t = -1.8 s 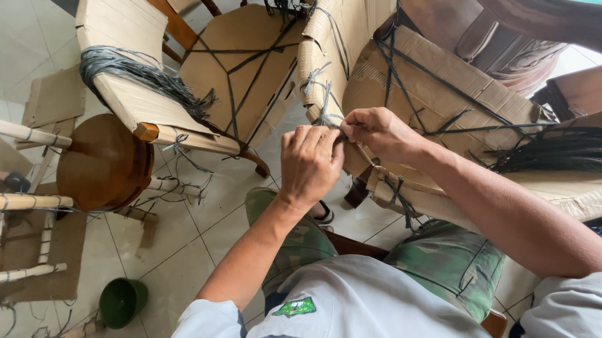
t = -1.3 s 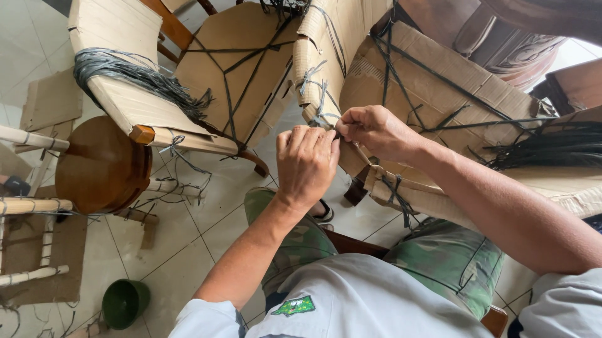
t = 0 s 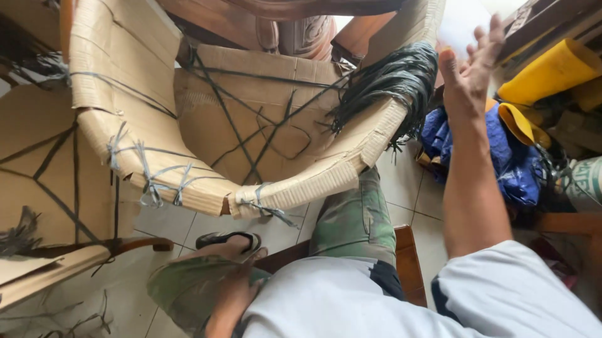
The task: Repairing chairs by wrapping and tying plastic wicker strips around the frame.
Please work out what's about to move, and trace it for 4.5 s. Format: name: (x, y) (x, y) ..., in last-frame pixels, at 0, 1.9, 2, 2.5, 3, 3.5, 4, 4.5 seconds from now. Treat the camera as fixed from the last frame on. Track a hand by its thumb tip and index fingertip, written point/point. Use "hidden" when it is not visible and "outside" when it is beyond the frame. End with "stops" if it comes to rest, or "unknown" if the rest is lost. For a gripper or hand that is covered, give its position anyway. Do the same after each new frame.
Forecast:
bundle of dark plastic strips: (395, 83) (45, 48) (76, 95) (159, 125) stops
dark plastic tying strip: hidden hidden hidden hidden hidden (157, 100) (82, 63) (139, 67)
right hand: (449, 54)/(499, 16) (80, 44)/(82, 30) (124, 78)/(123, 65) (184, 120)/(144, 85) (207, 105)/(190, 101) (206, 102)/(198, 101) (202, 85)/(183, 57) (170, 89)/(178, 99)

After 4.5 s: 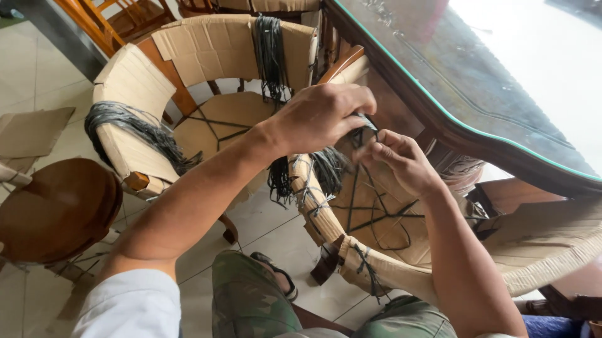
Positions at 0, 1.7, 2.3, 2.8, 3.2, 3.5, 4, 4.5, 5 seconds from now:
dark plastic tying strip: (369, 125) (406, 168) (384, 177) (383, 214) (379, 241) (364, 259) (349, 262) (344, 234) (345, 229)
left hand: (363, 120)/(364, 113) (337, 145)/(332, 150) (379, 169)/(365, 178) (290, 208)/(294, 213) (348, 272)/(342, 267) (367, 266)/(364, 260) (322, 278)/(328, 285) (303, 241)/(316, 242) (346, 237)/(351, 234)
right hand: (368, 144)/(365, 151) (524, 183)/(524, 183) (400, 183)/(391, 187) (397, 214)/(394, 214) (382, 240)/(383, 243) (376, 246)/(380, 248) (379, 237)/(386, 240) (384, 216)/(389, 218) (344, 236)/(351, 237)

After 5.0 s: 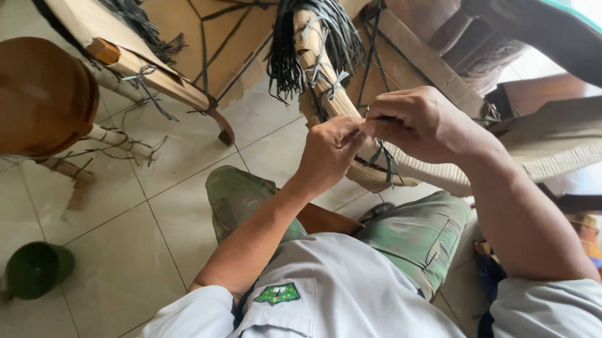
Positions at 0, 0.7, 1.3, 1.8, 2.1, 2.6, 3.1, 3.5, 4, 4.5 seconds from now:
dark plastic tying strip: (367, 122) (362, 122) (366, 120) (384, 109) (365, 122) (366, 128) (361, 125) (351, 128) (358, 129) (364, 128)
left hand: (368, 132)/(373, 130) (373, 138)/(368, 140) (362, 129)/(361, 130) (362, 128)/(363, 130) (363, 129)/(365, 129) (363, 125)/(363, 134) (354, 120)/(350, 132) (350, 122)/(344, 118) (373, 137)/(351, 142) (357, 135)/(349, 137)
right hand: (367, 130)/(375, 131) (366, 118)/(359, 120) (379, 102)/(387, 105) (421, 67)/(428, 70) (381, 134)/(360, 106) (369, 132)/(374, 123) (362, 133)/(361, 134) (362, 138)/(370, 136) (364, 128)/(372, 131) (372, 123)/(377, 123)

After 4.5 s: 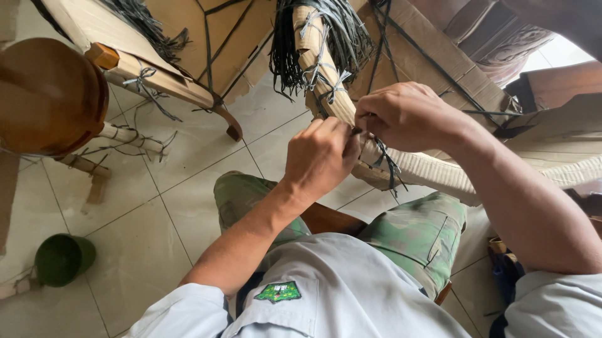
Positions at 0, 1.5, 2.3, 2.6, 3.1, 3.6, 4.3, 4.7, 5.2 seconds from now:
dark plastic tying strip: (360, 131) (361, 140) (380, 134) (365, 148) (348, 119) (358, 132) (353, 137) (361, 134) (364, 126)
left hand: (353, 138)/(344, 141) (346, 166)/(339, 173) (366, 141)/(365, 135) (366, 138)/(369, 138) (358, 127)/(348, 116) (359, 141)/(349, 126) (357, 138)/(353, 128) (356, 137)/(356, 135) (358, 132)/(352, 133)
right hand: (368, 127)/(374, 126) (367, 129)/(379, 128) (379, 137)/(382, 136) (361, 123)/(349, 123) (361, 143)/(364, 135) (364, 137)/(364, 128) (360, 133)/(361, 132) (364, 130)/(368, 140) (364, 136)/(362, 142)

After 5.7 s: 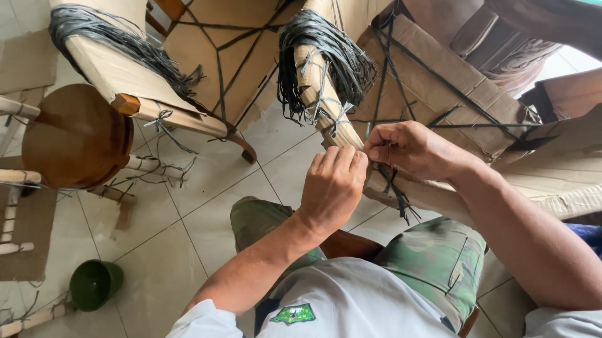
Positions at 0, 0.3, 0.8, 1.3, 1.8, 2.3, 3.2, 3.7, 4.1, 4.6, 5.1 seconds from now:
dark plastic tying strip: (368, 152) (365, 157) (353, 157) stops
dark plastic tying strip: hidden hidden hidden (327, 21) outside outside outside (471, 18) (552, 4) outside outside
left hand: (362, 153)/(357, 157) (357, 169)/(355, 169) (329, 220)/(322, 219) (280, 155)/(272, 155) outside/(259, 15) outside outside outside outside unknown
right hand: (368, 158)/(373, 163) (377, 146)/(383, 149) (348, 82)/(355, 66) (352, 16)/(347, 30) outside outside/(499, 15) outside outside outside outside outside

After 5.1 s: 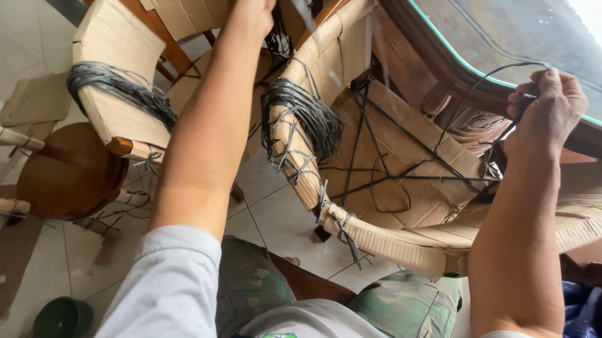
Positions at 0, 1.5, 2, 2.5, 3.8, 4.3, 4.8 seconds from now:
dark plastic tying strip: (508, 67) hidden hidden hidden (400, 204) (406, 195) (400, 189)
left hand: outside (388, 83)/(402, 29) (408, 103)/(400, 124) unknown
right hand: (555, 71)/(544, 74) (556, 120)/(558, 107) unknown

